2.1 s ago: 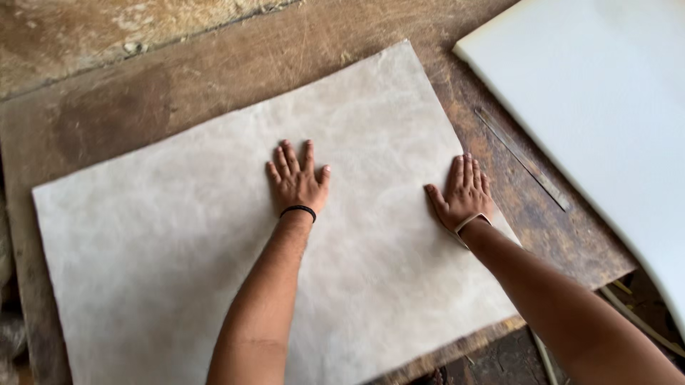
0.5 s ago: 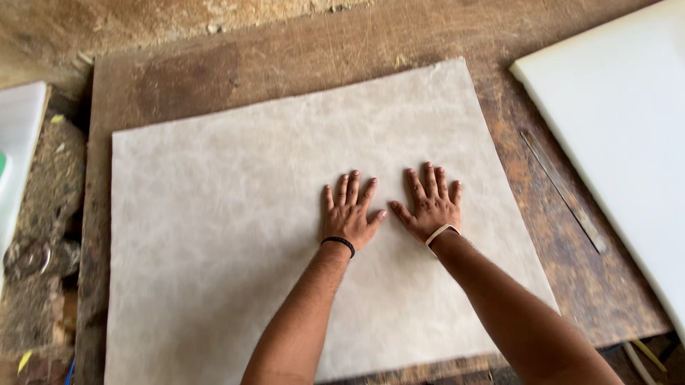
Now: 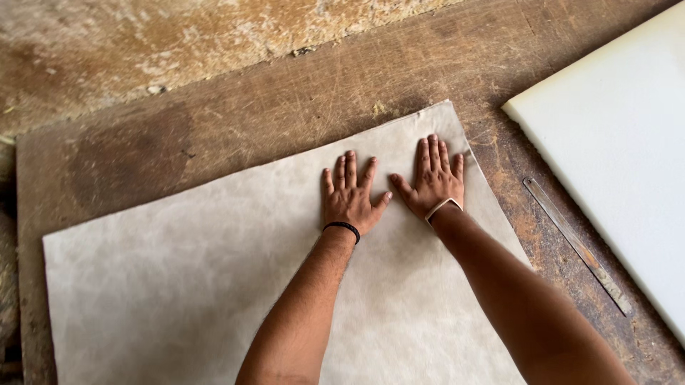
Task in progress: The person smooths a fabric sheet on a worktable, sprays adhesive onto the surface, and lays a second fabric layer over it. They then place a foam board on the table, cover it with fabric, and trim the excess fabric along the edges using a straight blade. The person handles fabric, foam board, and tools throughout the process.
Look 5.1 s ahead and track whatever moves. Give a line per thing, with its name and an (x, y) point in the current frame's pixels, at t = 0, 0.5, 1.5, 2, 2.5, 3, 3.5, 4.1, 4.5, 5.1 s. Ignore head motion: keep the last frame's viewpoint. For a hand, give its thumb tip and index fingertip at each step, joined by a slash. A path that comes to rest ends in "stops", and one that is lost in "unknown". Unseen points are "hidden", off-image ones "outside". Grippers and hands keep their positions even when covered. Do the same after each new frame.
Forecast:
beige fabric-covered foam panel: (294, 294) (294, 294) (294, 294) (294, 294) (294, 294) (310, 299) outside outside hidden hidden
left hand: (389, 192)/(372, 156) (391, 181)/(374, 145) outside/(436, 353) outside outside outside outside unknown
right hand: (392, 173)/(425, 137) (401, 140)/(440, 112) outside/(555, 371) outside outside outside outside unknown

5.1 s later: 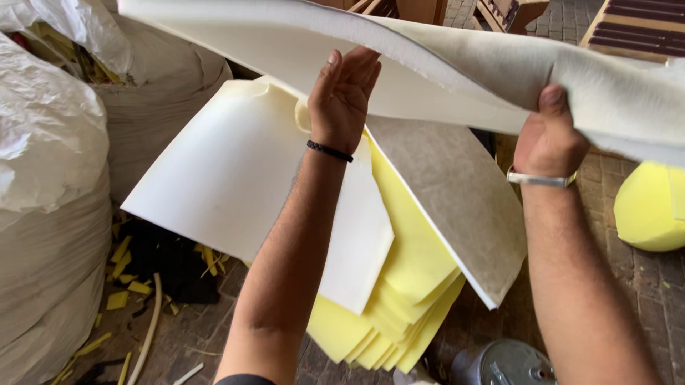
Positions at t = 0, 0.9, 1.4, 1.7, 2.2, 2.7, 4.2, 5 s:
beige fabric-covered foam panel: (428, 75) (486, 112) hidden hidden hidden hidden hidden hidden
left hand: (329, 61)/(363, 56) (250, 356)/(258, 350) outside outside outside outside outside outside
right hand: (551, 93)/(563, 66) (419, 193)/(407, 199) (327, 230)/(317, 237) (241, 282)/(235, 292) (86, 338)/(87, 350) (56, 338)/(80, 308) outside outside

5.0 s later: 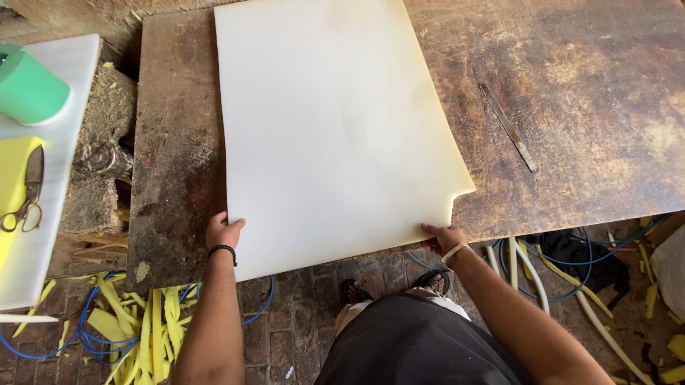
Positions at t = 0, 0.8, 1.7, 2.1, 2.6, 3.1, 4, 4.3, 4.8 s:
white foam sheet with notched corner: (332, 128) (329, 129) (348, 139) (379, 138) (486, 96) (411, 121) (331, 178) (341, 180) (404, 28)
left hand: (244, 220)/(230, 212) (310, 250)/(279, 230) (376, 285)/(351, 255) (385, 265)/(367, 234) (304, 203)/(307, 207) (356, 243)/(357, 242) (263, 269)/(236, 263) (274, 261)/(254, 261) (394, 201)/(381, 192)
right hand: (422, 222)/(424, 228) (427, 231)/(427, 236) (431, 177)/(425, 188) (476, 161)/(471, 165) (375, 295)/(364, 287) (499, 220)/(529, 214) (446, 188)/(468, 164) (440, 181)/(444, 173) outside

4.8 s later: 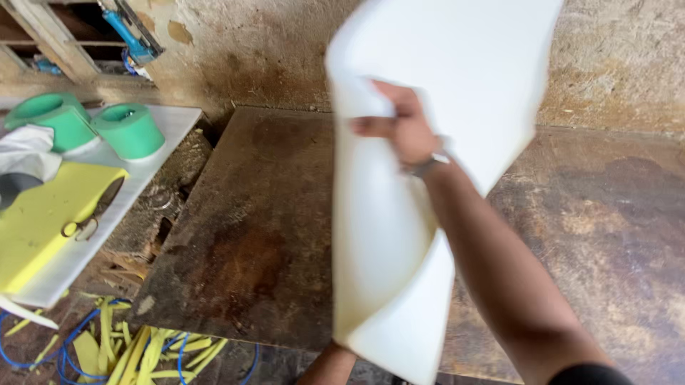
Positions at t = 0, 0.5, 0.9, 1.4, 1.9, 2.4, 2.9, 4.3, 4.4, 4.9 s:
white foam sheet with notched corner: (423, 150) (362, 183) (348, 200) (340, 211) (334, 202) (333, 206) (337, 200) stops
left hand: (386, 288)/(380, 276) (268, 283)/(271, 291) (225, 271)/(225, 269) (218, 295)/(215, 294) (221, 304)/(218, 307) (225, 310)/(210, 317) (278, 264)/(261, 242) (317, 249)/(309, 219) (317, 248)/(308, 218) (312, 258)/(302, 229)
right hand: (368, 118)/(371, 85) (268, 247)/(279, 244) (403, 290)/(442, 289) (414, 273)/(433, 266) (407, 270)/(426, 265) (407, 273)/(422, 252) (355, 282)/(379, 248) (351, 286)/(378, 250) stops

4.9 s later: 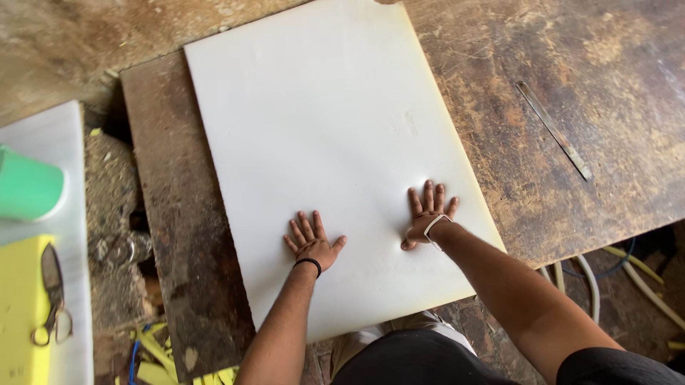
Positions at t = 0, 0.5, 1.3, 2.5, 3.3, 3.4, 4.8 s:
beige leather-look fabric sheet: outside outside outside outside outside outside (160, 274)
left hand: (345, 238)/(313, 211) (371, 307)/(337, 271) (247, 353)/(238, 337) outside outside outside (121, 324)/(123, 278)
right hand: (405, 248)/(413, 189) (405, 249)/(417, 189) (293, 314)/(278, 291) outside outside outside outside

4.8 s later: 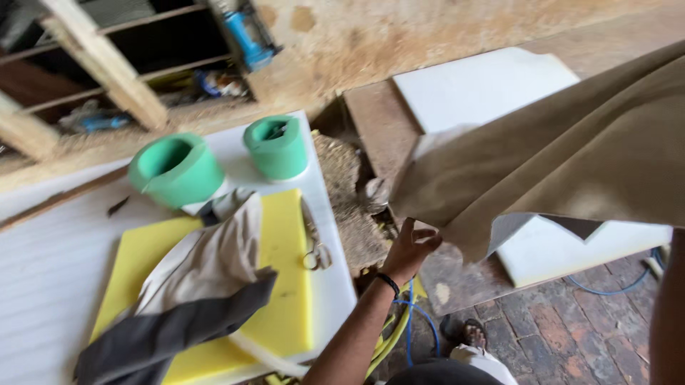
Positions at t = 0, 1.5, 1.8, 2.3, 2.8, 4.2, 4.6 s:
beige leather-look fabric sheet: (567, 160) (498, 136) (519, 142) (609, 130) (539, 139) (549, 156) (538, 151)
left hand: (439, 237)/(418, 210) (496, 227)/(477, 223) (500, 221)/(485, 222) (510, 152)/(503, 155) (488, 212)/(503, 215) (483, 219)/(473, 217) (486, 243)/(477, 249)
right hand: (538, 41)/(521, 41) (594, 193)/(589, 189) (607, 172)/(608, 169) outside (618, 209)/(615, 205) (639, 217)/(644, 211) (637, 221)/(646, 215)

